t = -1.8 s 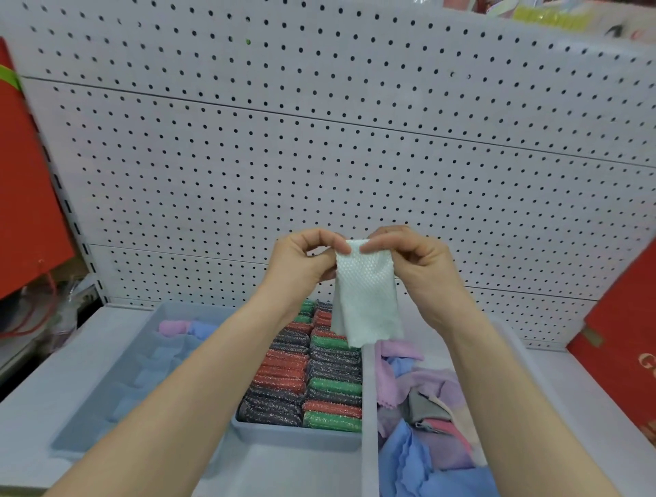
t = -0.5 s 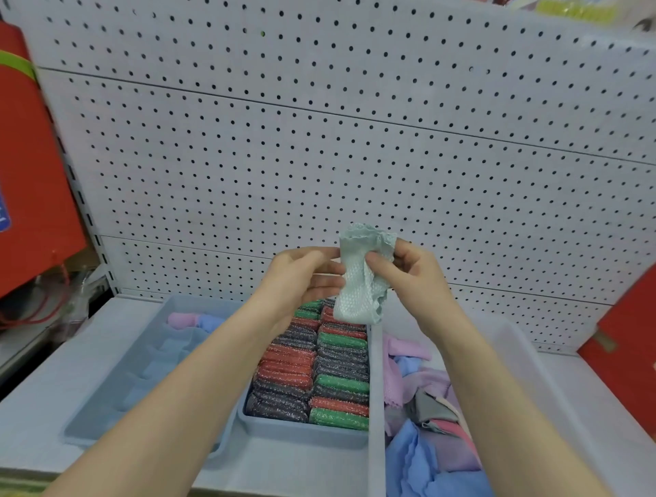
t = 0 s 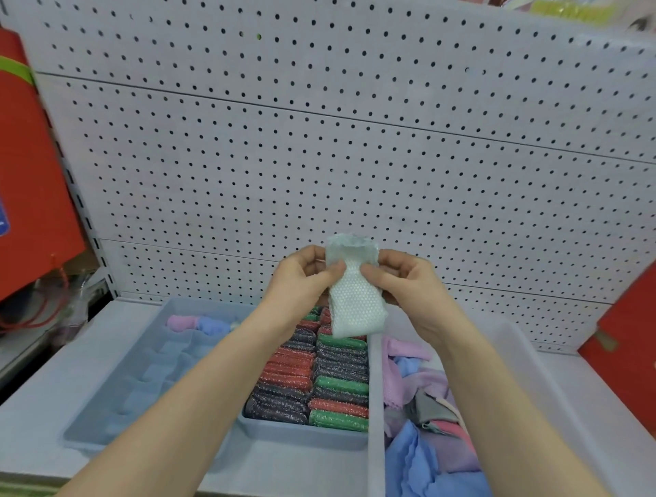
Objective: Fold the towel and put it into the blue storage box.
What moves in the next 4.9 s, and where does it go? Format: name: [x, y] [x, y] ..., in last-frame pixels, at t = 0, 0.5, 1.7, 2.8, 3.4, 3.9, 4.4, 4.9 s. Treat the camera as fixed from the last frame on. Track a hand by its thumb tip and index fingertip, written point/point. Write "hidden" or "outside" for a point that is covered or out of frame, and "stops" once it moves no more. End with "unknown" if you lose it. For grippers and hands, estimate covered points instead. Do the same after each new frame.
mint green cloth: [355, 286] [365, 293] [231, 341] [158, 342] [173, 344] stops
pink cloth: [396, 359] [396, 359] [396, 359] [396, 359] [396, 359] [406, 354] [468, 337] [419, 339]
left hand: [343, 265]/[342, 262] [349, 255]/[347, 258] [193, 354]/[197, 335] [132, 356]/[137, 344] [361, 367]/[374, 352] [391, 387]/[393, 382] [459, 360]/[434, 299] [413, 288]/[412, 296]
right hand: [362, 271]/[357, 264] [386, 274]/[369, 276] [238, 349]/[238, 333] [176, 339]/[178, 335] [442, 371]/[433, 364] [394, 382]/[386, 376] [461, 284]/[456, 288] [431, 279]/[430, 252]

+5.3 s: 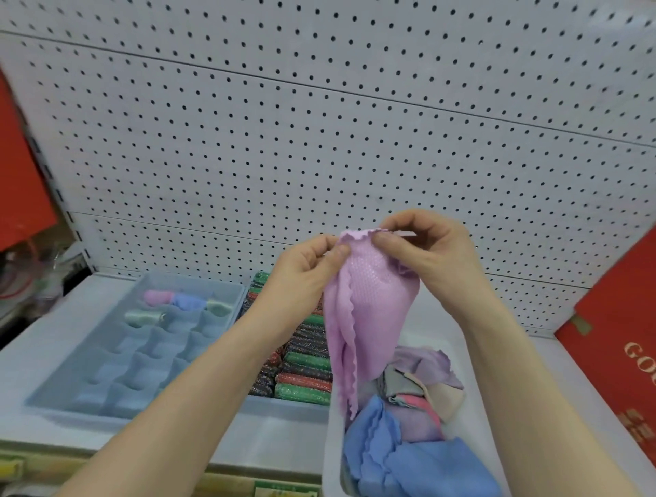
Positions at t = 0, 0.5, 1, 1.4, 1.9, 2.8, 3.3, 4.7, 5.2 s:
pink cloth: [366, 307] [363, 301] [358, 282] [318, 270] [331, 265] [332, 285] [345, 262] [350, 273] [331, 254]
left hand: [346, 248]/[359, 256] [357, 229]/[373, 238] [363, 200]/[382, 200] [318, 182]/[327, 189] [324, 191]/[329, 195] [355, 192]/[346, 198] [356, 246]/[340, 204] [326, 239]/[337, 222] [321, 240]/[327, 241]
right hand: [376, 239]/[379, 238] [383, 224]/[386, 224] [372, 199]/[381, 209] [377, 234]/[382, 231] [360, 210]/[372, 183] [358, 198]/[362, 182] [360, 210]/[370, 174] [369, 249]/[363, 256] [345, 258]/[349, 237]

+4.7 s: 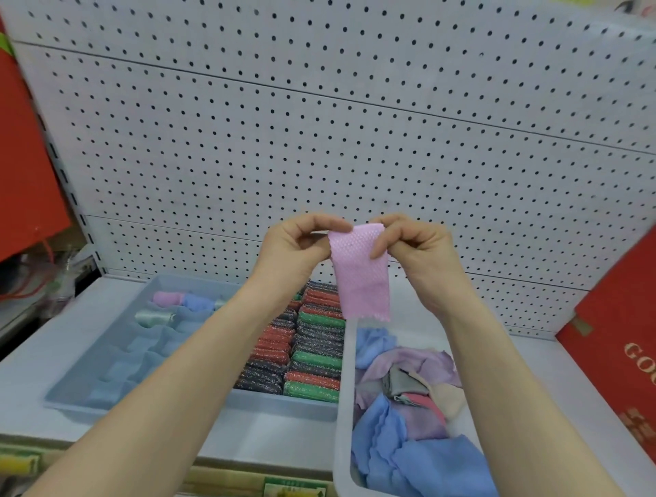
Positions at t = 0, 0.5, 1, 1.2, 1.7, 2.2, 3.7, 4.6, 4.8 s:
pink cloth: [361, 272] [342, 254] [346, 267] [366, 277] [357, 287] [349, 272] [180, 311] [185, 322] [185, 322]
left hand: [337, 239]/[348, 223] [332, 241]/[337, 242] [339, 253]/[337, 255] [342, 244]/[339, 248] [345, 264]/[342, 251] [338, 267]/[335, 256] [121, 317]/[124, 290] [147, 317]/[162, 295] [250, 314]/[264, 298]
right hand: [377, 249]/[373, 255] [355, 258]/[357, 239] [354, 274]/[348, 255] [366, 248]/[362, 246] [367, 267]/[360, 261] [382, 257]/[358, 242] [185, 319]/[186, 307] [234, 299]/[238, 291] [340, 310]/[337, 304]

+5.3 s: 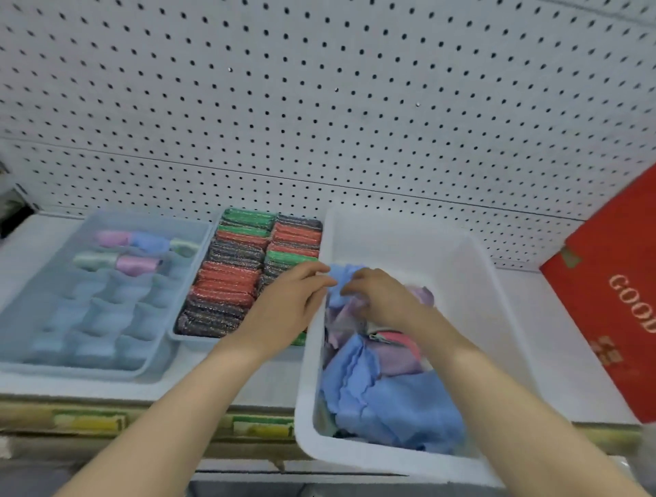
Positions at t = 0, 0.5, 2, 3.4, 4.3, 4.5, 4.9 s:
lilac cloth: [395, 303] [380, 233] [301, 174] [267, 153] [268, 164] [252, 167] [251, 168]
left hand: [322, 288]/[333, 283] [359, 263]/[346, 233] [329, 64]/[334, 35] [274, 110]/[275, 100] [253, 110]/[257, 91] [235, 92]/[251, 83] [229, 85]/[245, 79]
right hand: [360, 310]/[348, 300] [413, 211]/[413, 211] [334, 58]/[320, 73] [297, 97]/[310, 85] [288, 174]/[304, 164] [268, 193]/[281, 196] [269, 185]/[277, 180]

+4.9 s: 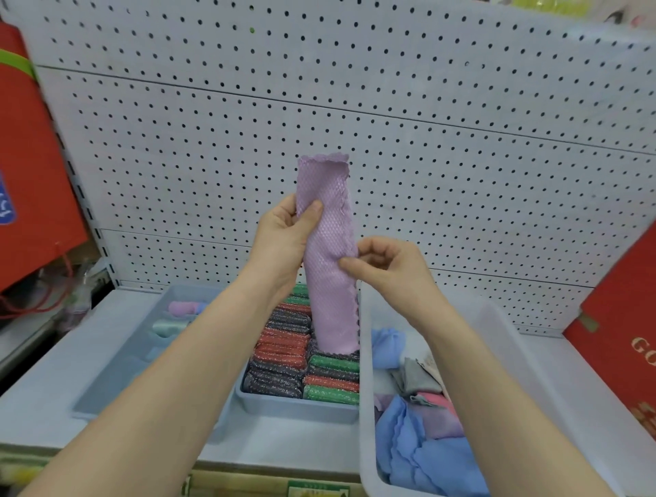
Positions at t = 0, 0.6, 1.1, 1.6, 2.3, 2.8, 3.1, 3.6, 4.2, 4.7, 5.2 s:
lilac cloth: [330, 254] [359, 264] [360, 271] [349, 259] [346, 262] [347, 284] [347, 276] [344, 276] [296, 321] [230, 316] [227, 332]
left hand: [319, 204]/[329, 200] [337, 262]/[346, 250] [335, 230]/[337, 223] [338, 256]/[339, 247] [326, 246]/[334, 255] [332, 260]/[332, 250] [324, 264]/[332, 264] [331, 266]/[332, 256] [285, 327]/[283, 302] [179, 330]/[199, 309] [194, 337]/[212, 327]
right hand: [341, 265]/[345, 262] [362, 263]/[357, 251] [378, 246]/[360, 247] [373, 231]/[364, 212] [356, 263]/[349, 252] [362, 259]/[347, 252] [369, 245]/[349, 237] [346, 264]/[345, 251] [297, 319]/[293, 310] [239, 320]/[233, 309] [245, 357]/[240, 337]

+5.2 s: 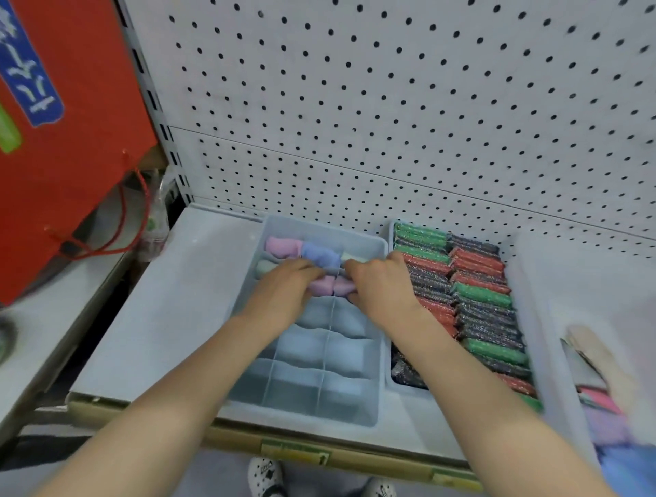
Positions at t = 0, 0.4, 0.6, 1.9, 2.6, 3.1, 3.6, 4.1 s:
grey cloth: [580, 367] [580, 367] [601, 366] outside outside outside outside outside
left hand: [306, 289]/[326, 278] [318, 288]/[332, 274] [391, 296]/[406, 280] outside outside outside outside outside
right hand: [368, 320]/[364, 298] [380, 281]/[378, 266] [514, 290]/[507, 280] outside outside outside outside outside

